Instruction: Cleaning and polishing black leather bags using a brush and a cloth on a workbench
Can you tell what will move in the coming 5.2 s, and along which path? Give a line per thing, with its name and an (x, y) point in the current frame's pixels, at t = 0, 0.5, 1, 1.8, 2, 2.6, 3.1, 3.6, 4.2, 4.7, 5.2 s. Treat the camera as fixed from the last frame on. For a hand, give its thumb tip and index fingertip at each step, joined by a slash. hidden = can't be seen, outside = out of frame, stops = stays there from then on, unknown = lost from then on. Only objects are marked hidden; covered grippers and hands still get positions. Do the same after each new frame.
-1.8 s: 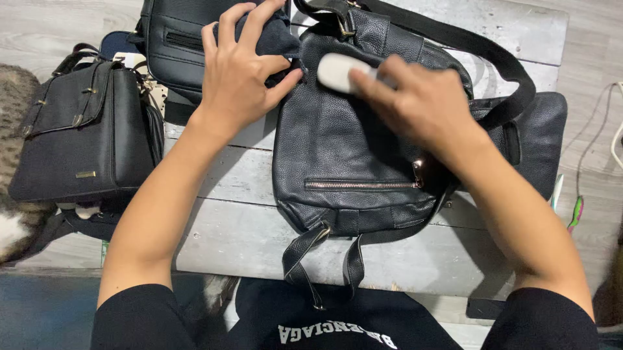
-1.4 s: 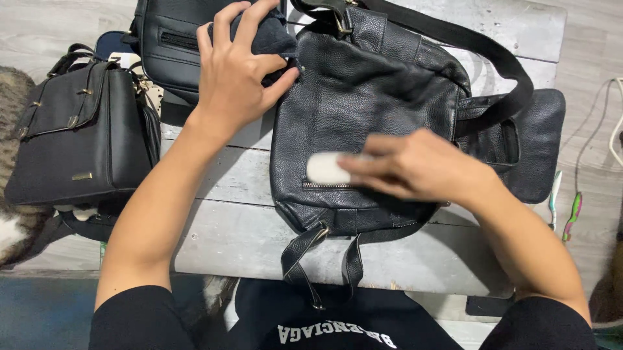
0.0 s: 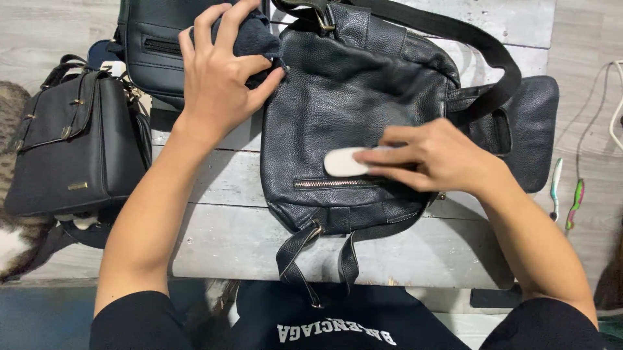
white brush with grey handle: (375, 160) (370, 154) (384, 157) (411, 131) (421, 69) (438, 75) (452, 70) (446, 75) (445, 44) (411, 73) (412, 85)
right hand: (377, 175)/(354, 157) (370, 164)/(351, 151) (405, 163)/(365, 150) (449, 135)/(393, 137) (442, 82)/(403, 71) (466, 92)/(418, 82) (475, 84)/(433, 76) (476, 86)/(429, 83) (465, 47)/(429, 45) (430, 84)/(392, 78) (426, 100)/(391, 92)

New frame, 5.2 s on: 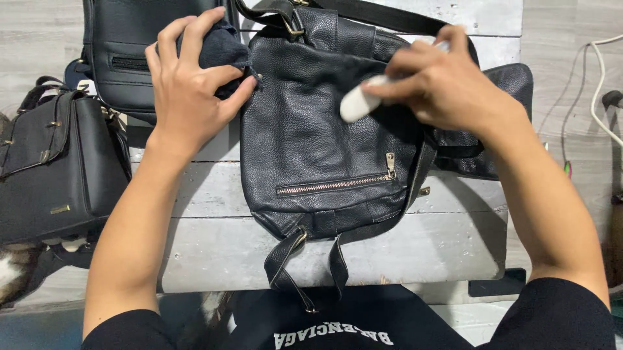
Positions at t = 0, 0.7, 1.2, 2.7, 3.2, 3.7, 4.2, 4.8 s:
white brush with grey handle: (386, 83) (347, 89) (314, 79) (291, 191) (305, 162) (296, 196) (308, 182) (339, 177)
dark navy cloth: (221, 52) (219, 50) (215, 52) (211, 50) (223, 60) (229, 60) (235, 59) (235, 62)
left hand: (254, 77)/(241, 80) (252, 77)/(238, 83) (239, 73)/(231, 84) (223, 76)/(231, 66) (252, 82)/(231, 77) (276, 100)/(232, 82) (275, 97)/(231, 86) (275, 96)/(230, 87)
right hand: (401, 97)/(365, 92) (371, 99)/(324, 85) (327, 89)/(300, 66) (292, 203)/(264, 185) (307, 174)/(285, 147) (301, 205)/(275, 184) (320, 195)/(292, 171) (348, 188)/(322, 166)

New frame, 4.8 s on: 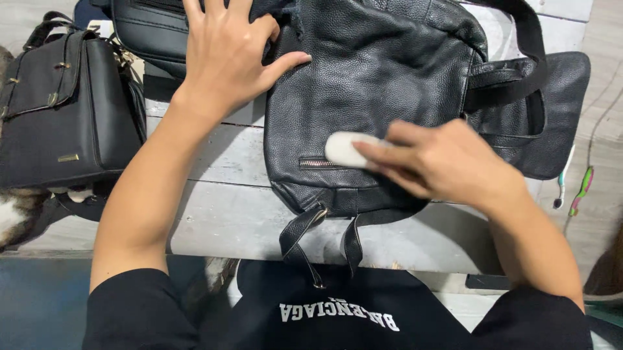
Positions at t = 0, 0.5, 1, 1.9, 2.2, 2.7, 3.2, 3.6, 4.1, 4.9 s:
white brush with grey handle: (372, 155) (391, 174) (397, 196) (377, 163) (392, 169) (442, 182) (419, 194) (419, 178) (474, 182) (444, 168)
dark navy cloth: (271, 12) (273, 13) (272, 8) (271, 5) (271, 6) (271, 4) (268, 3) (270, 1) stops
right hand: (380, 167)/(355, 140) (398, 186)/(370, 159) (403, 210)/(383, 176) (390, 178)/(369, 145) (398, 180)/(382, 149) (440, 190)/(440, 161) (413, 210)/(413, 174) (411, 191)/(415, 156) (472, 189)/(482, 161) (432, 187)/(439, 147)

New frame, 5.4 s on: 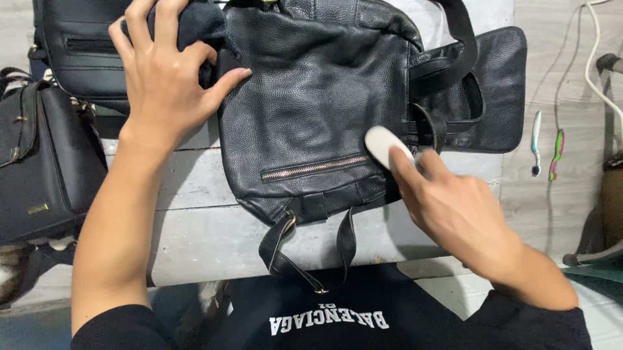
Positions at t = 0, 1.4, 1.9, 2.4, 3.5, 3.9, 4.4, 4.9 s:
white brush with grey handle: (403, 165) (360, 193) outside outside stops
dark navy cloth: (200, 28) (187, 18) (131, 55) (235, 67) (211, 45) (344, 46) (263, 47) (366, 49)
left hand: (251, 69)/(206, 65) (222, 37)/(201, 54) (154, 53)/(178, 45) (255, 72)/(247, 42) (217, 93)/(211, 82) (227, 73)/(225, 50) (227, 68)/(230, 70) (227, 68)/(229, 58)
right hand: (398, 187)/(394, 147) (364, 212)/(348, 176) outside (423, 61)/outside (224, 61)/(204, 45) (343, 81)/(347, 30) (289, 59)/(254, 16) (373, 71)/(368, 29)

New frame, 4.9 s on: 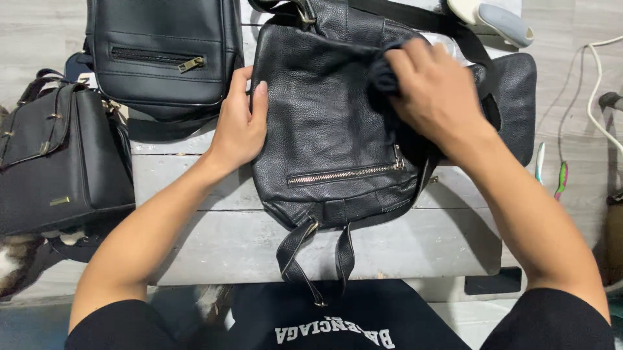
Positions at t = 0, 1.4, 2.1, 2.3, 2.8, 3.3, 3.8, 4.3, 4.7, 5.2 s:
dark navy cloth: (388, 76) (279, 121) (271, 184) (296, 196) (312, 175) (337, 77) (343, 182) (374, 179) (383, 135) (373, 138)
left hand: (263, 85)/(263, 76) (222, 71)/(280, 62) (250, 73)/(277, 56) (272, 85)/(272, 58) (271, 85)/(272, 59) (272, 85)/(274, 54) (273, 81)/(275, 54) (276, 81)/(280, 54) (276, 83)/(276, 50) (278, 85)/(275, 51)
right hand: (393, 95)/(392, 58) (296, 134)/(271, 105) (289, 194)/(260, 184) (315, 198)/(281, 185) (311, 175)/(299, 166) (363, 79)/(338, 57) (361, 190)/(334, 169) (399, 181)/(367, 166) (404, 148)/(389, 119) (381, 147)/(373, 114)

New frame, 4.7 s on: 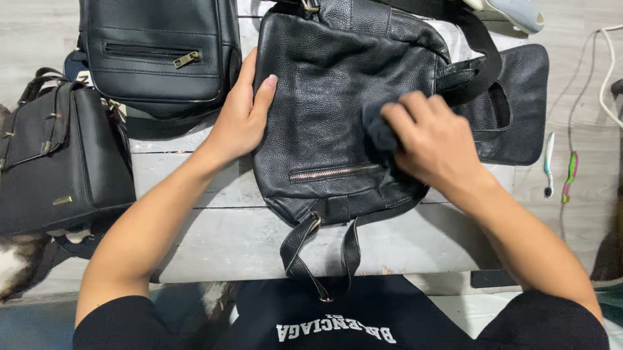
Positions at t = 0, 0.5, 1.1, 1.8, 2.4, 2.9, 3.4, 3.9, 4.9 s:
dark navy cloth: (383, 128) (373, 131) (389, 147) (393, 158) (389, 87) (357, 97) (347, 85) (340, 98) (508, 66)
left hand: (271, 76)/(270, 42) (272, 78)/(269, 43) (272, 76)/(271, 43) (267, 74)/(265, 49) (269, 77)/(263, 44) (268, 78)/(262, 45) (269, 77)/(264, 44) (270, 77)/(265, 47) (311, 95)/(316, 92)
right hand: (405, 141)/(389, 111) (380, 141)/(372, 107) (400, 156)/(403, 130) (414, 171)/(408, 142) (408, 104)/(403, 78) (376, 108)/(358, 75) (359, 90)/(343, 60) (356, 114)/(334, 75) (543, 41)/(501, 102)

